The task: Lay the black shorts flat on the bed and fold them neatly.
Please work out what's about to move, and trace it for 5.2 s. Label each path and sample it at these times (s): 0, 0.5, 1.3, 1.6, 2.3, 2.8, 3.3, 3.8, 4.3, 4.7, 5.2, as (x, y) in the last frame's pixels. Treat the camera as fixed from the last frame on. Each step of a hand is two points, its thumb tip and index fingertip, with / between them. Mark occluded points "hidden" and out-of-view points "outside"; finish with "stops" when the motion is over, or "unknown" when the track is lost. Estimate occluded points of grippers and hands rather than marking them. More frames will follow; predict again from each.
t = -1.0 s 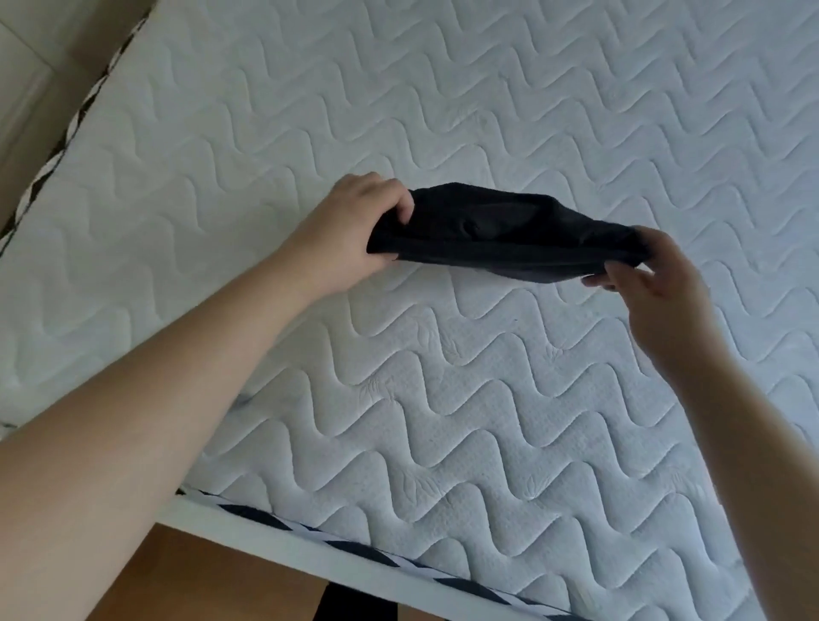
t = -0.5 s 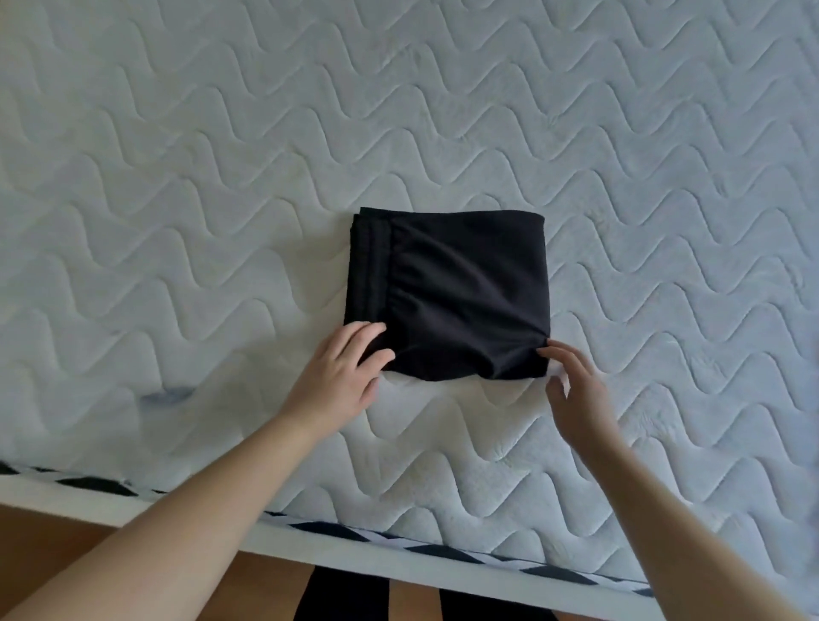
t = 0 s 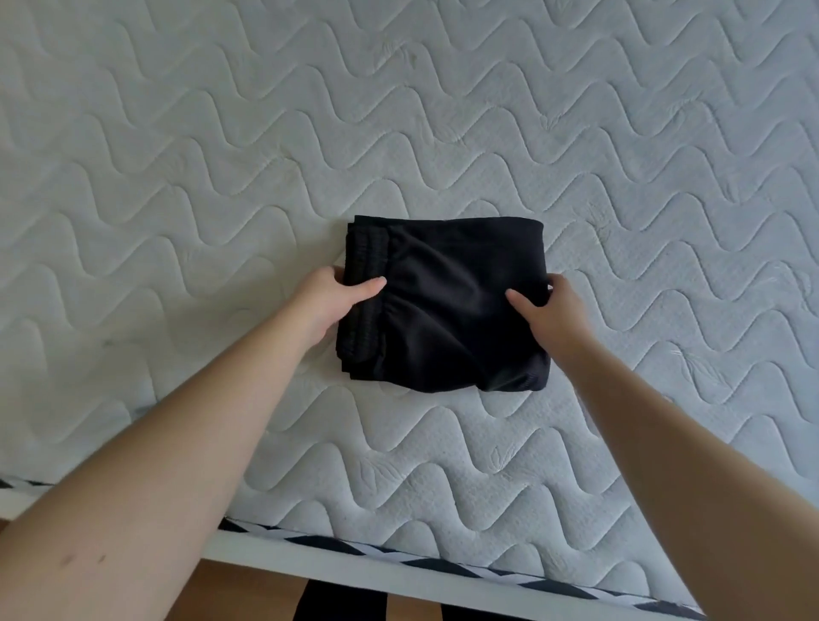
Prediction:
black shorts: (444, 303) (468, 307) hidden hidden hidden hidden hidden hidden hidden hidden hidden
left hand: (385, 278)/(364, 276) (402, 282)/(386, 260) unknown
right hand: (506, 289)/(531, 281) (550, 299)/(559, 293) unknown

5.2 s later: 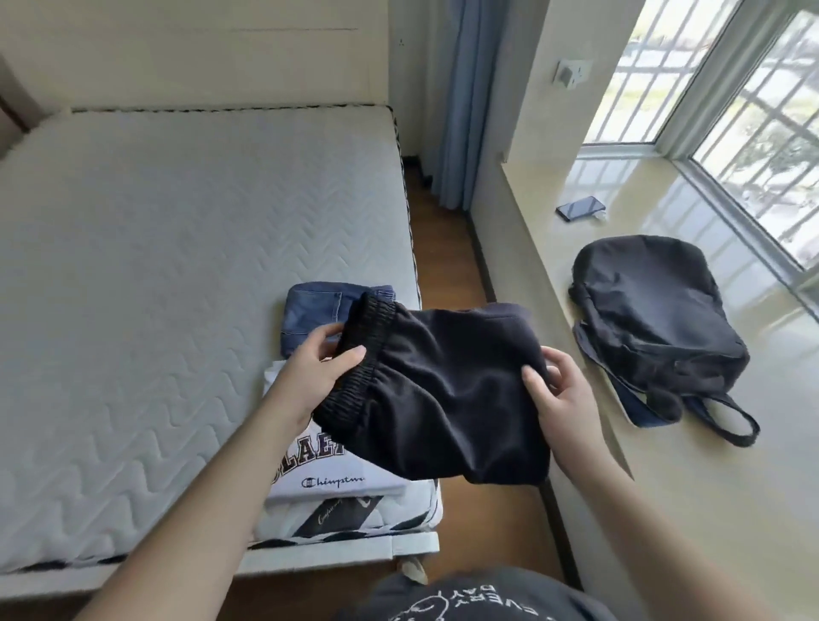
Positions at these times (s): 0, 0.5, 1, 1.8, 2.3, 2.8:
black shorts: (439, 389) (384, 316) (361, 281) (345, 313) stops
left hand: (363, 348)/(355, 324) (315, 303)/(302, 276) (309, 272)/(304, 254) (312, 302)/(301, 297) (303, 290)/(303, 301) (333, 304)/(326, 290)
right hand: (522, 369)/(526, 351) (451, 287)/(453, 270) (408, 268)/(410, 258) (378, 299)/(384, 299) (374, 284)/(380, 286) (344, 300)/(351, 284)

